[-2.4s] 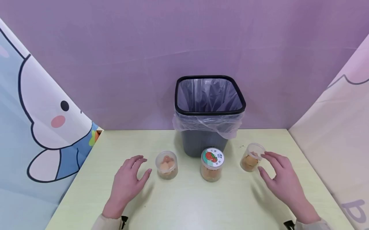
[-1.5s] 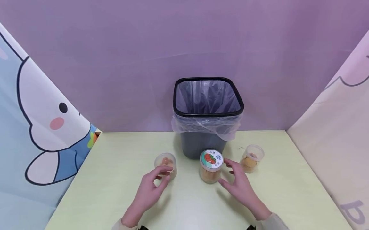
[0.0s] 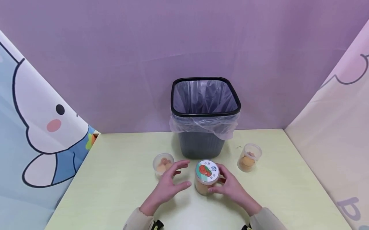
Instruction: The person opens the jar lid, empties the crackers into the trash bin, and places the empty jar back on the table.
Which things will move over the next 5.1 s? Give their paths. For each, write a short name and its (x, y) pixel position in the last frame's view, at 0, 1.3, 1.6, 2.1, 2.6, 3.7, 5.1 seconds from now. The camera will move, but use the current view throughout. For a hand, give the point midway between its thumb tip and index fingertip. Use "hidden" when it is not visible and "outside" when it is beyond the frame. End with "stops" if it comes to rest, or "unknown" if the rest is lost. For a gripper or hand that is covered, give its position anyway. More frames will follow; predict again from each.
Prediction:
clear plastic jar full of crackers: (206, 180) (200, 191) stops
round jar lid with tomato label: (207, 171) (200, 183) stops
left hand: (189, 172) (200, 184) stops
right hand: (209, 177) (200, 190) stops

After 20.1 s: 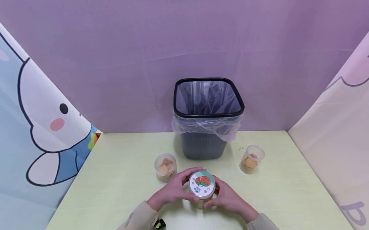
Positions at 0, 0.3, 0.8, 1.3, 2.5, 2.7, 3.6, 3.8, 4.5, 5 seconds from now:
round jar lid with tomato label: (202, 183) (202, 183) (202, 183) (203, 182) (188, 173) (181, 171) (140, 161) (131, 159) (135, 165) (137, 164)
left hand: (201, 184) (200, 184) (200, 184) (201, 183) (186, 173) (180, 171) (138, 163) (128, 160) (132, 166) (134, 165)

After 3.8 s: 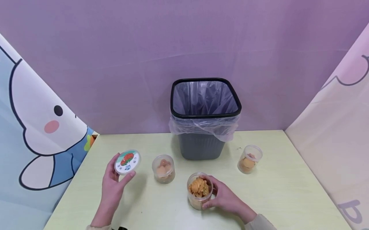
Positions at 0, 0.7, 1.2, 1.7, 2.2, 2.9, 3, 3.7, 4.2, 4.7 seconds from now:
round jar lid with tomato label: (127, 162) (132, 167) (134, 166) (136, 169) stops
left hand: (125, 162) (129, 168) (131, 166) (132, 168) (132, 163) (145, 141) (149, 137) (172, 117) (179, 109) (178, 102)

